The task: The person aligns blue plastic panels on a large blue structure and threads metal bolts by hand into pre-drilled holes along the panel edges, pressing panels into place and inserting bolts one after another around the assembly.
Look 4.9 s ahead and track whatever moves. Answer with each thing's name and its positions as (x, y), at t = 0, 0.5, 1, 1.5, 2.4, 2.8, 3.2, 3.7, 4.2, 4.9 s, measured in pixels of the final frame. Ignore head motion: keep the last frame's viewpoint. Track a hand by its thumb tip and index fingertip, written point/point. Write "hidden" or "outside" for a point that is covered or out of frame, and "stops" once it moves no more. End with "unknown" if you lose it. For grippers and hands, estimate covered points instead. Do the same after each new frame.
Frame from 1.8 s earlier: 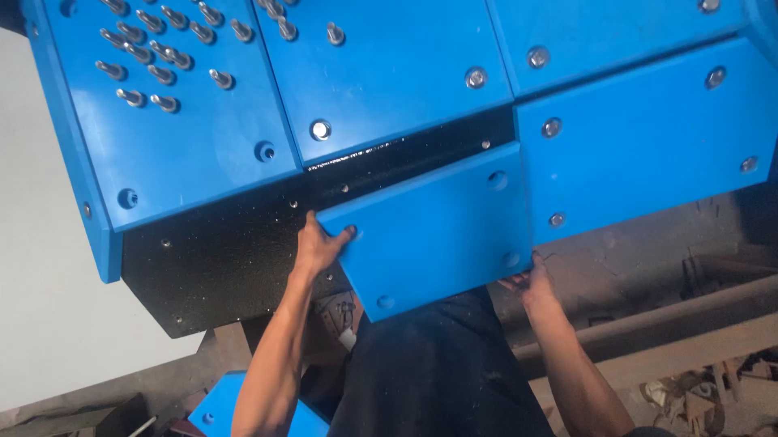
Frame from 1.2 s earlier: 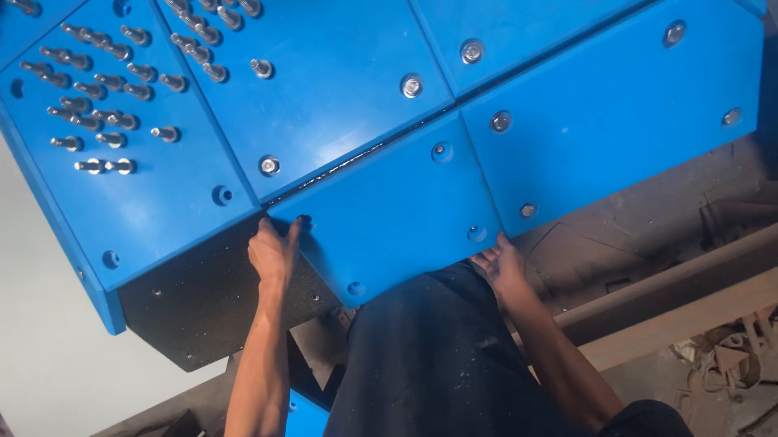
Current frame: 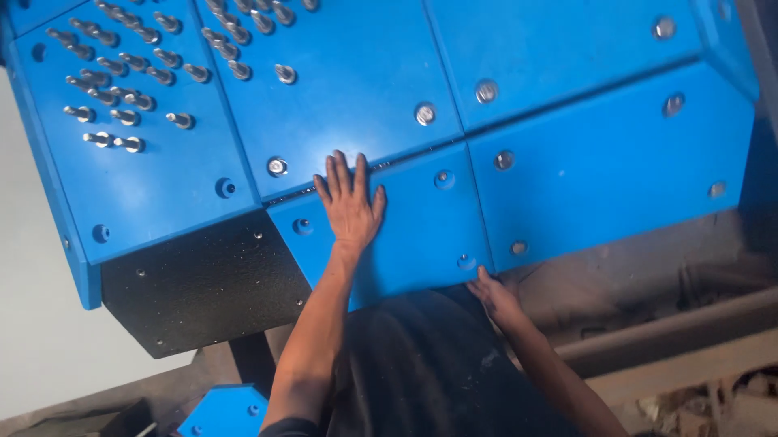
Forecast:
blue plastic panel with four holes: (389, 226) (380, 239) (371, 219) (380, 224) (374, 225) (373, 224) (378, 220) (375, 223) (369, 239) (361, 249)
silver hex bolt: (284, 74) (284, 74) (433, 82) (440, 178) (423, 178) (426, 177) (431, 176) (425, 183) (424, 185) (423, 198)
left hand: (381, 187)/(358, 155) (386, 198)/(364, 166) (378, 187)/(358, 154) (377, 189)/(356, 156) (380, 190)/(358, 158) (379, 189)/(357, 157) (380, 189)/(359, 157) (379, 187)/(359, 159) (373, 191)/(352, 163) (374, 209)/(360, 180)
right hand: (482, 268)/(476, 265) (328, 115)/(325, 80) (440, 92)/(445, 87) (453, 189)/(454, 175) (437, 183)/(439, 173) (440, 186)/(445, 175) (442, 183)/(455, 186) (437, 191)/(452, 180) (439, 185)/(459, 185) (448, 192)/(463, 187)

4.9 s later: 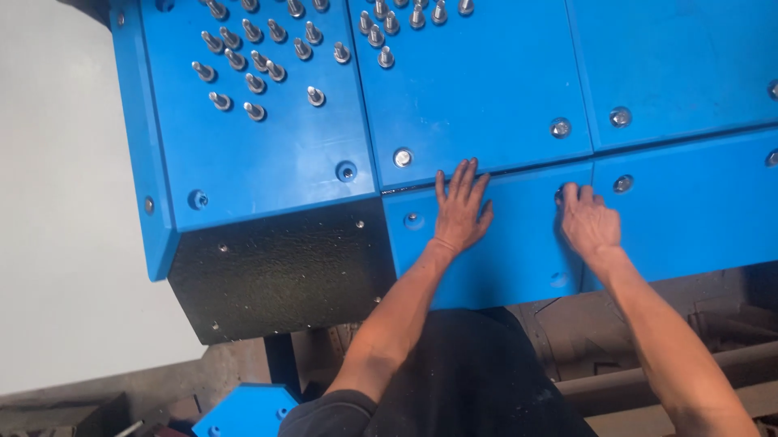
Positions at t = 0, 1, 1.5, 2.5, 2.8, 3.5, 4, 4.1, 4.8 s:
blue plastic panel with four holes: (489, 238) (523, 235) stops
silver hex bolt: (560, 195) (590, 195) stops
silver hex bolt: (385, 57) (385, 57) (313, 63) (469, 231) (481, 207) (454, 188) (432, 177) (434, 178) (428, 170)
left hand: (489, 205)/(484, 174) (354, 144)/(348, 128) (320, 67)/(310, 58) (429, 304)/(435, 266) (446, 317)/(459, 265) (444, 286)/(462, 263) (440, 287)/(459, 257) (449, 280)/(459, 257) (434, 245)/(439, 228)
right hand: (558, 199)/(573, 195) (524, 199)/(534, 206) (432, 268)/(432, 267) (479, 235)/(473, 227) (490, 213)/(484, 204) (449, 203)/(450, 190) (427, 203)/(420, 189) (435, 201)/(423, 190) (426, 191)/(429, 178)

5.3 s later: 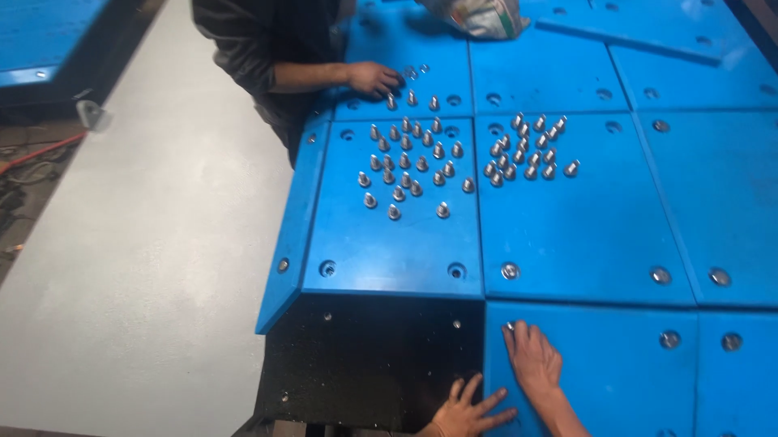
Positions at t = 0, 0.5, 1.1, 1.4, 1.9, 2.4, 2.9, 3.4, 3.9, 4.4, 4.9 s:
silver hex bolt: (509, 327) (536, 360) (531, 357) (528, 363) (529, 364) (527, 365) (526, 363) (523, 367) (523, 365) (521, 371) (548, 375)
left hand: outside/(513, 414) outside outside outside outside outside outside outside outside outside (519, 428)/(525, 413)
right hand: (504, 330)/(520, 339) (530, 367)/(539, 357) (524, 360)/(543, 369) (522, 360)/(542, 373) (522, 365)/(543, 382) (524, 381)/(530, 364) (525, 373)/(532, 364) (528, 380)/(530, 371) (524, 378)/(528, 371) (519, 383)/(529, 377) (547, 383)/(559, 380)

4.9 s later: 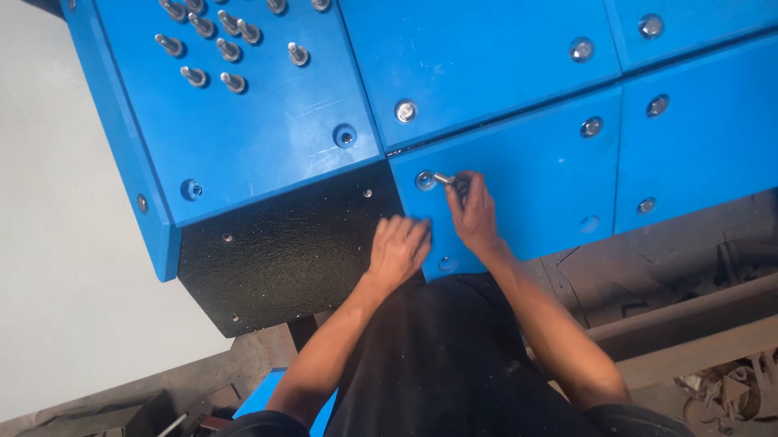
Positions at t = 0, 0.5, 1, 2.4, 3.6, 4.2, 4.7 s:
silver hex bolt: (446, 180) (472, 190) (477, 191) (459, 216) (467, 220) (439, 169) (433, 162)
small metal washer: (425, 181) (439, 175) (433, 168) (440, 215) hidden hidden hidden
left hand: (430, 240)/(432, 226) (441, 186)/(436, 173) (434, 180)/(436, 168) (445, 215)/(450, 211) (464, 239)/(455, 220) (417, 168)/(399, 148) (418, 168)/(399, 149)
right hand: (447, 189)/(458, 179) (480, 193)/(479, 189) (488, 194)/(482, 193) (469, 223)/(472, 213) (465, 230)/(468, 214) (433, 183)/(441, 168) (434, 172)/(437, 160)

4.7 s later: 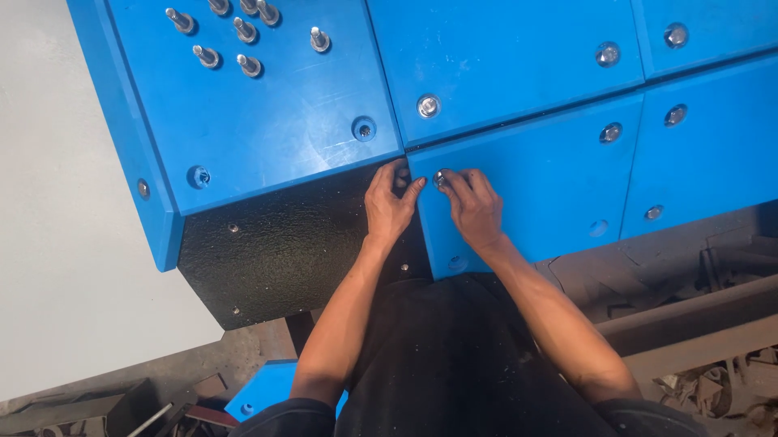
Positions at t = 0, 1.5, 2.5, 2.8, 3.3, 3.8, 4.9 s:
silver hex bolt: (441, 180) (428, 176) (439, 175) (434, 175) (482, 159) (537, 141) (537, 141)
silver hex bolt: (320, 39) (320, 39) (320, 39) (320, 39) (320, 39) (324, 61) (611, 259)
left hand: (425, 181)/(405, 160) (406, 182)/(390, 166) (418, 182)/(400, 164) (417, 181)/(399, 161) (384, 159)/(376, 148) (336, 71)/(329, 56) (567, 219)/(563, 224)
right hand: (441, 185)/(445, 174) (433, 191)/(434, 178) (435, 183)/(451, 184) (434, 181)/(447, 180) (442, 191)/(446, 181) (451, 234)/(454, 229) (622, 262)/(614, 254)

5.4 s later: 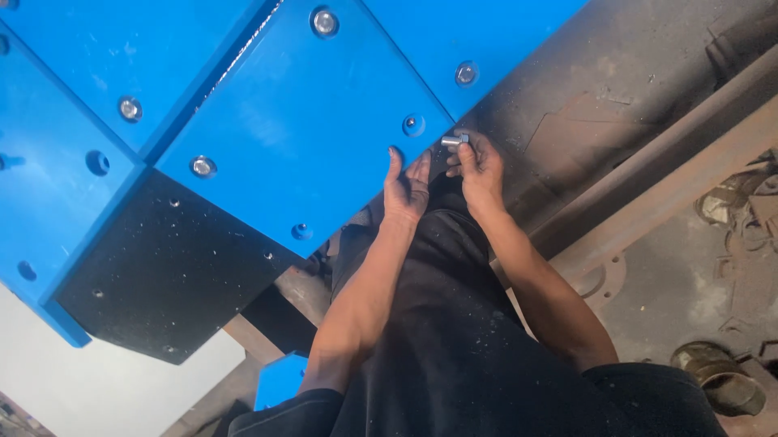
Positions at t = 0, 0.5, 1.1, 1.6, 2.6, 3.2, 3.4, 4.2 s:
blue plastic panel with four holes: (306, 127) (312, 120) (313, 122) (315, 133) (314, 141) stops
silver hex bolt: (455, 141) (445, 129) (429, 126) (434, 130) (440, 130) stops
left hand: (391, 150)/(408, 144) (397, 149)/(415, 147) (398, 153)/(422, 152) (399, 157)/(421, 156) (397, 161)/(425, 164) stops
right hand: (462, 145)/(457, 136) (449, 133)/(448, 118) (431, 135)/(432, 114) (439, 136)/(440, 116) (443, 137)/(444, 115) stops

